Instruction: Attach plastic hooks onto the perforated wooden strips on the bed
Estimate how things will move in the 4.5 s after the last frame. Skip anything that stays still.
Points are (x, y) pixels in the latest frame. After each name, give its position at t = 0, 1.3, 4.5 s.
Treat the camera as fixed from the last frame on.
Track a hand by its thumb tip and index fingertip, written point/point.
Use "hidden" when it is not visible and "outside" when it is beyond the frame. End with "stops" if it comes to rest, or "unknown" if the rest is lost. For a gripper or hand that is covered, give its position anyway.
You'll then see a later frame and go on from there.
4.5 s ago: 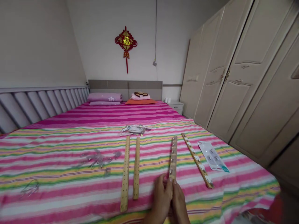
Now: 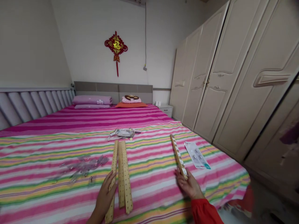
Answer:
perforated wooden strip: (178, 156) (78, 159) (128, 176)
perforated wooden strip: (114, 173) (105, 169) (110, 181)
left hand: (116, 181)/(117, 173) (84, 167)/(90, 170) (108, 198)/(109, 188)
right hand: (181, 167)/(179, 168) (99, 168)/(99, 181) (133, 194)/(132, 189)

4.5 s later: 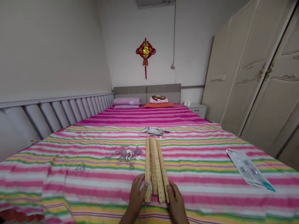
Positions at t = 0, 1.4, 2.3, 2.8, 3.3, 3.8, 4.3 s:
white plastic hook: hidden hidden hidden (136, 156) (159, 197) outside outside
left hand: (146, 182)/(145, 174) (127, 196)/(151, 206) (138, 158)/(140, 158) (138, 159)/(139, 158) (153, 199)/(158, 200) outside outside/(170, 221)
right hand: (168, 185)/(165, 181) outside (183, 183)/(185, 211) (182, 185)/(184, 211) (166, 190)/(162, 193) (166, 220)/outside outside/(169, 223)

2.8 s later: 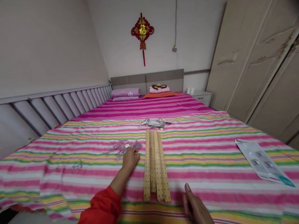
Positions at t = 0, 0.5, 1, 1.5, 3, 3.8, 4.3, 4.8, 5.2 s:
white plastic hook: (134, 151) (159, 200) outside outside (167, 219) (172, 203) (167, 191) stops
left hand: (136, 154)/(138, 153) (152, 203)/(158, 203) outside outside (168, 216)/(165, 209) (159, 197)/(159, 189) (159, 201)/(163, 191) (165, 199)/(167, 186) (167, 198)/(168, 188)
right hand: (185, 184)/(188, 214) (167, 193)/(163, 194) outside outside (171, 217)/(171, 221) (176, 202)/(178, 211) (170, 190)/(177, 202) (168, 188)/(171, 195) (168, 189)/(173, 196)

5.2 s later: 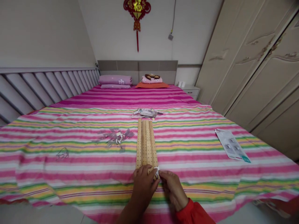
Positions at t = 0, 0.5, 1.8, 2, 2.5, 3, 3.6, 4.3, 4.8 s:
perforated wooden strip: (154, 147) (154, 147) hidden hidden (161, 150) stops
white plastic hook: (157, 172) (157, 172) hidden hidden (166, 175) stops
white plastic hook: hidden hidden hidden hidden (112, 141) (119, 145) (166, 189) (167, 175) (164, 161)
left hand: (156, 178)/(158, 170) (157, 177)/(158, 173) (146, 174)/(145, 164) (125, 155)/(126, 152) (117, 142)/(116, 145) (120, 147)/(121, 147) (159, 182)/(162, 188) (165, 173)/(166, 167) (159, 162)/(162, 159)

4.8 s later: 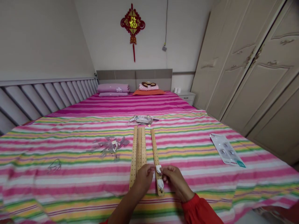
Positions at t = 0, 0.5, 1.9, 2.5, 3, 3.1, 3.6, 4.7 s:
white plastic hook: hidden hidden (114, 144) (114, 146) (118, 149) (119, 151) (124, 157) (128, 157)
left hand: (153, 170)/(157, 167) (154, 172)/(160, 172) (119, 150)/(120, 150) (114, 147)/(113, 149) (117, 150)/(115, 150) (118, 151)/(117, 151) (124, 160)/(124, 159) (120, 163)/(125, 155)
right hand: (160, 168)/(162, 173) (160, 168)/(161, 172) (161, 164)/(163, 172) (156, 165)/(159, 172) (145, 166)/(148, 172) (142, 165)/(144, 170) (125, 153)/(126, 159) (129, 153)/(132, 158)

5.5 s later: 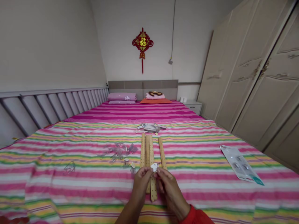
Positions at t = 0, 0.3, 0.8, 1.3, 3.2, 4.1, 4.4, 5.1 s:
white plastic hook: (154, 167) (159, 171) (168, 189) (169, 172) (166, 169) (166, 169) (166, 169) hidden
white plastic hook: (133, 169) (133, 169) (133, 169) (133, 169) hidden (131, 169) (131, 169) (149, 159)
left hand: (154, 168)/(153, 172) (158, 171)/(156, 173) (164, 188)/(164, 189) (169, 171)/(166, 169) (148, 166)/(149, 163) (133, 171)/(133, 171) (133, 171)/(133, 172) (136, 171)/(133, 167)
right hand: (158, 169)/(155, 173) (165, 176)/(163, 173) (169, 186)/(170, 188) (172, 171)/(173, 175) unknown

